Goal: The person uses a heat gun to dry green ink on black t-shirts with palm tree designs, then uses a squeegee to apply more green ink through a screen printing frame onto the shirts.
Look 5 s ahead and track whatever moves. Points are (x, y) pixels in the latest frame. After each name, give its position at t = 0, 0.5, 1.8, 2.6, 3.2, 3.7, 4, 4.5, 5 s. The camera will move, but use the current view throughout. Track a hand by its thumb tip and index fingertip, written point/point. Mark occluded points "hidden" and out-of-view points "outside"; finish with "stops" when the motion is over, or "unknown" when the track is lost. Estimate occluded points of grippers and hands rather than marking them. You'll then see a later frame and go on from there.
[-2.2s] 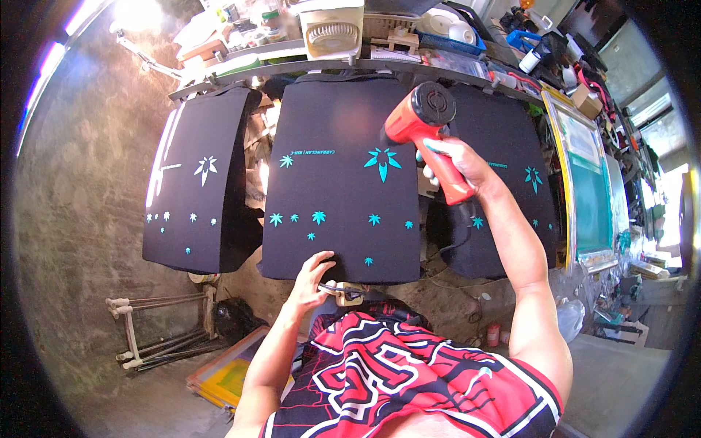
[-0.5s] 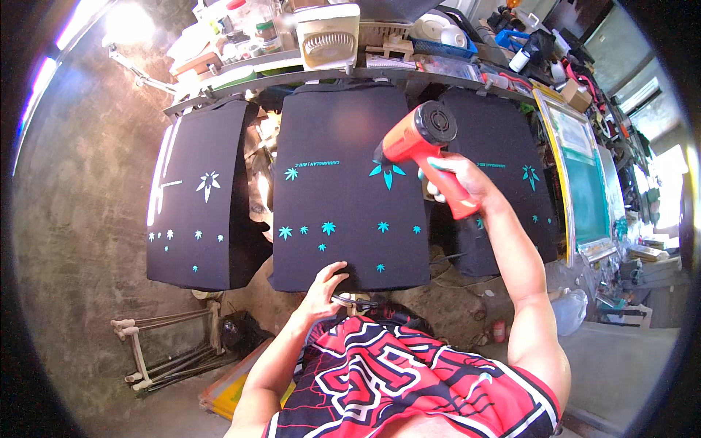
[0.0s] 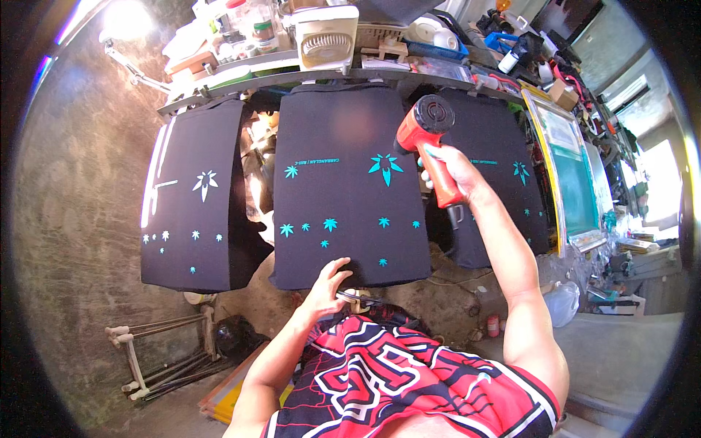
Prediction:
red heat gun: (427, 134) (420, 146) (352, 211) (357, 220) (311, 224) (301, 219) (310, 218) (343, 231) (364, 234)
cream extension socket block with plug: (358, 300) (356, 307) (270, 314) (269, 314) (289, 304) (291, 298) (288, 298) (291, 302) (305, 303)
left hand: (352, 296)/(351, 272) (351, 302)/(350, 279) (258, 306)/(260, 296) (259, 304)/(263, 295) (277, 296)/(286, 284) (280, 291)/(290, 280) (278, 293)/(286, 285) (292, 297)/(289, 289) (305, 298)/(304, 287)
right hand: (430, 146)/(421, 158) (428, 150)/(421, 163) (359, 228)/(353, 239) (364, 234)/(355, 243) (319, 236)/(315, 250) (311, 229)/(309, 239) (318, 227)/(315, 236) (354, 244)/(347, 245) (375, 247)/(366, 247)

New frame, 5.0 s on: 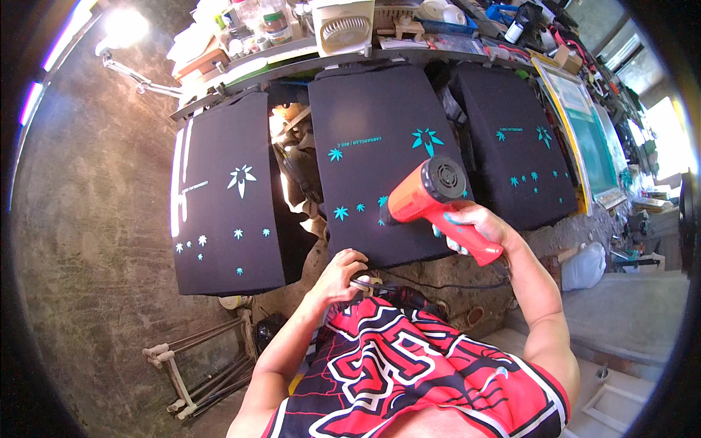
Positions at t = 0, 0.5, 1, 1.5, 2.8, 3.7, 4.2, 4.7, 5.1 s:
red heat gun: (433, 204) (409, 124) (403, 118) (379, 121) (364, 130) (405, 126) (375, 133) (469, 121) (488, 135)
cream extension socket block with plug: (368, 286) (369, 283) (363, 285) (358, 286) (336, 284) (358, 284) (362, 283) (352, 288) (359, 283)
left hand: (368, 281)/(364, 269) (367, 281)/(365, 270) (368, 281)/(363, 270) (345, 278)/(346, 271) (336, 274)/(332, 273) (363, 281)/(361, 269) (367, 277)/(363, 267) (359, 281)/(352, 270) (362, 277)/(358, 269)
right hand: (448, 214)/(434, 217) (423, 125)/(413, 141) (411, 124)/(404, 139) (387, 130)/(379, 147) (374, 135)/(366, 154) (413, 133)/(401, 145) (381, 141)/(373, 156) (474, 128)/(461, 134) (496, 147)/(482, 154)

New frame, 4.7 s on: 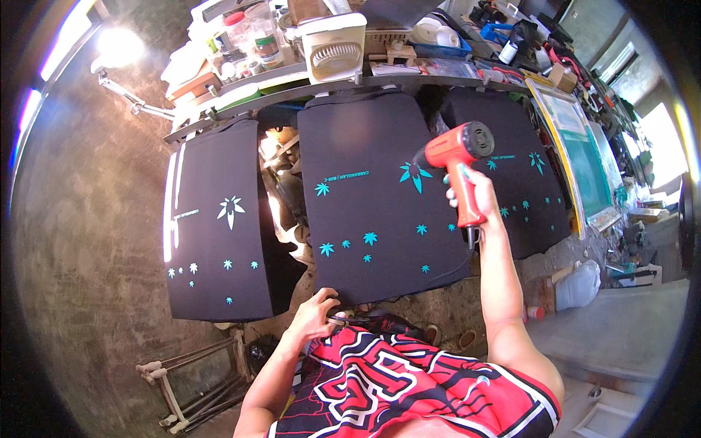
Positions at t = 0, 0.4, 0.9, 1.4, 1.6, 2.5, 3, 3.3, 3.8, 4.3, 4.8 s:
red heat gun: (457, 157) (476, 171) (489, 256) (439, 252) (349, 264) (220, 316) (219, 312) (221, 284) (221, 265) (230, 271) (238, 249)
cream extension socket block with plug: (337, 321) (344, 316) (357, 315) (345, 316) (314, 322) (212, 347) (214, 340) (222, 332) (225, 328) stops
left hand: (344, 315)/(338, 303) (347, 311)/(344, 303) (347, 307)/(344, 302) (324, 318)/(324, 311) (298, 326)/(298, 318) (205, 343)/(204, 328) (207, 336)/(207, 322) (209, 330)/(211, 319) (215, 327)/(216, 316) (213, 322)/(216, 310) (215, 320)/(213, 301)
right hand: (462, 164)/(448, 169) (484, 184)/(469, 191) (504, 276)/(486, 276) (454, 284)/(433, 264) (357, 301)/(349, 278) (222, 347)/(229, 335) (221, 338)/(230, 328) (222, 304)/(229, 302) (222, 294)/(230, 288) (233, 298)/(241, 290) (239, 273)/(249, 267)

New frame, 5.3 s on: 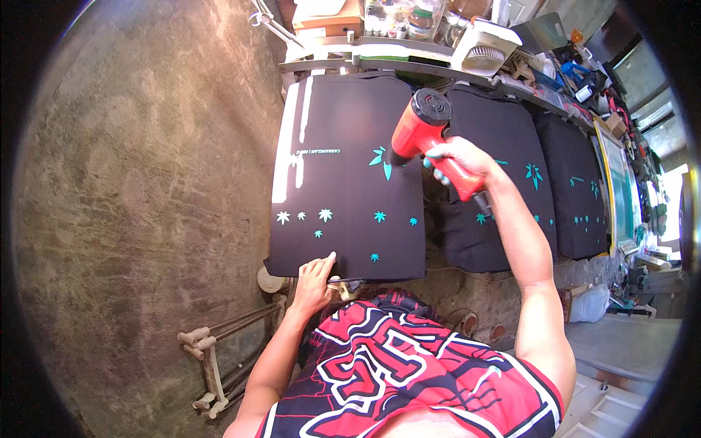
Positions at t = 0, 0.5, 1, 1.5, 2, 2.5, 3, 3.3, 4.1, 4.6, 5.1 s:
red heat gun: (425, 134) (423, 130) (430, 121) (424, 148) (419, 142) (356, 207) (350, 212) (351, 214) (314, 204) (305, 178) (306, 134)
cream extension socket block with plug: (344, 289) (342, 289) (347, 289) (348, 291) (322, 297) (302, 298) (297, 295) stops
left hand: (336, 279)/(333, 253) (338, 280)/(333, 254) (337, 282)/(333, 257) (338, 283)/(336, 260) (313, 292)/(314, 276) (295, 292)/(294, 273) (288, 287)/(287, 267) (288, 286)/(286, 264) (289, 284)/(287, 263) (288, 283)/(287, 263) (294, 285)/(292, 263)
right hand: (426, 154)/(425, 159) (432, 151)/(427, 153) (434, 148)/(427, 144) (431, 167)/(426, 165) (417, 171)/(415, 171) (365, 236)/(361, 219) (356, 243)/(354, 225) (354, 245)/(357, 229) (318, 238)/(318, 222) (313, 205)/(313, 196) (309, 149)/(312, 158)

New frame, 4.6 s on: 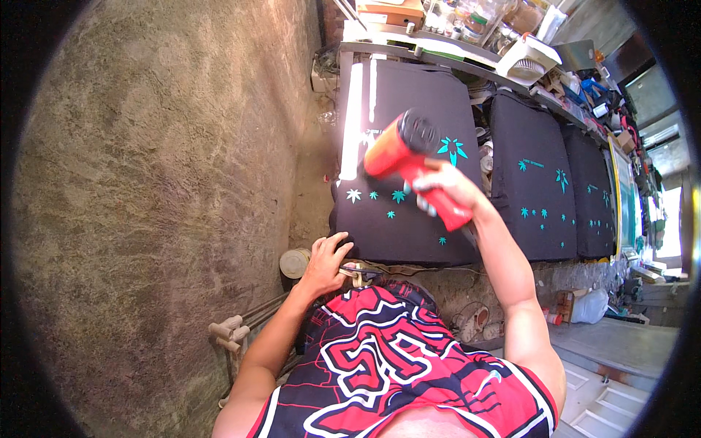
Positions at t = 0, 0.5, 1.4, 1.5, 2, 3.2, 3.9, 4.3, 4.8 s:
red heat gun: (405, 155) (403, 113) (436, 115) (431, 112) (407, 106) (407, 112) (402, 167) (408, 172) (452, 196)
cream extension socket block with plug: (355, 274) (361, 276) (369, 280) (371, 280) (366, 279) (357, 284) (354, 281) (364, 279) (364, 275)
left hand: (351, 266)/(351, 244) (359, 268)/(358, 245) (364, 272)/(365, 251) (364, 272)/(364, 251) (361, 270)/(359, 250) (352, 274)/(354, 255) (347, 270)/(348, 252) (353, 268)/(354, 249) (354, 265)/(355, 249)
right hand: (416, 183)/(406, 175) (406, 127)/(404, 137) (436, 136)/(431, 143) (428, 131)/(422, 138) (406, 128)/(400, 135) (406, 135)/(399, 139) (417, 191)/(407, 184) (416, 207)/(403, 196) (462, 220)/(452, 215)

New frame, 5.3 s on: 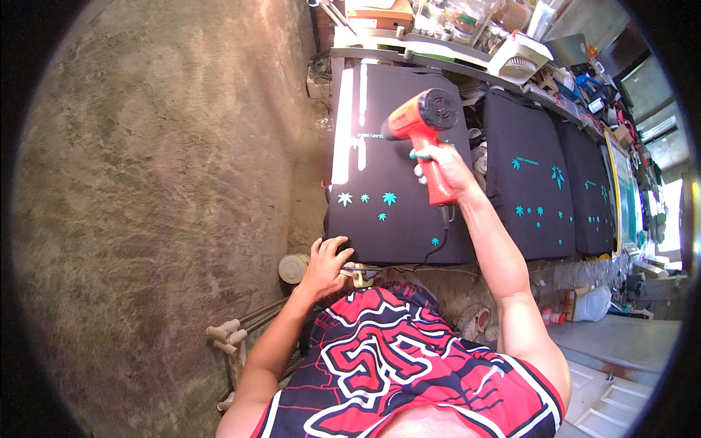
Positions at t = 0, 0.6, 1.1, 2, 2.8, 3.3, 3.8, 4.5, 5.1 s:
red heat gun: (423, 127) (390, 124) (426, 128) (426, 181) (469, 131) (506, 200) (520, 201) (507, 155) (406, 158)
cream extension socket block with plug: (360, 275) (354, 276) (356, 272) (349, 283) (369, 288) (428, 292) (450, 302) (442, 291) (412, 276)
left hand: (350, 267)/(351, 251) (347, 267)/(346, 249) (350, 264)/(351, 246) (340, 275)/(341, 257) (366, 285)/(367, 266) (411, 289)/(411, 273) (433, 295)/(428, 273) (439, 283)/(426, 256) (403, 270)/(386, 246)
right hand: (419, 155)/(413, 154) (396, 144)/(389, 143) (421, 146)/(418, 148) (435, 216)/(424, 203) (467, 147)/(456, 150) (519, 222)/(505, 223) (525, 225)/(514, 224) (511, 178)/(499, 180) (424, 184)/(409, 180)

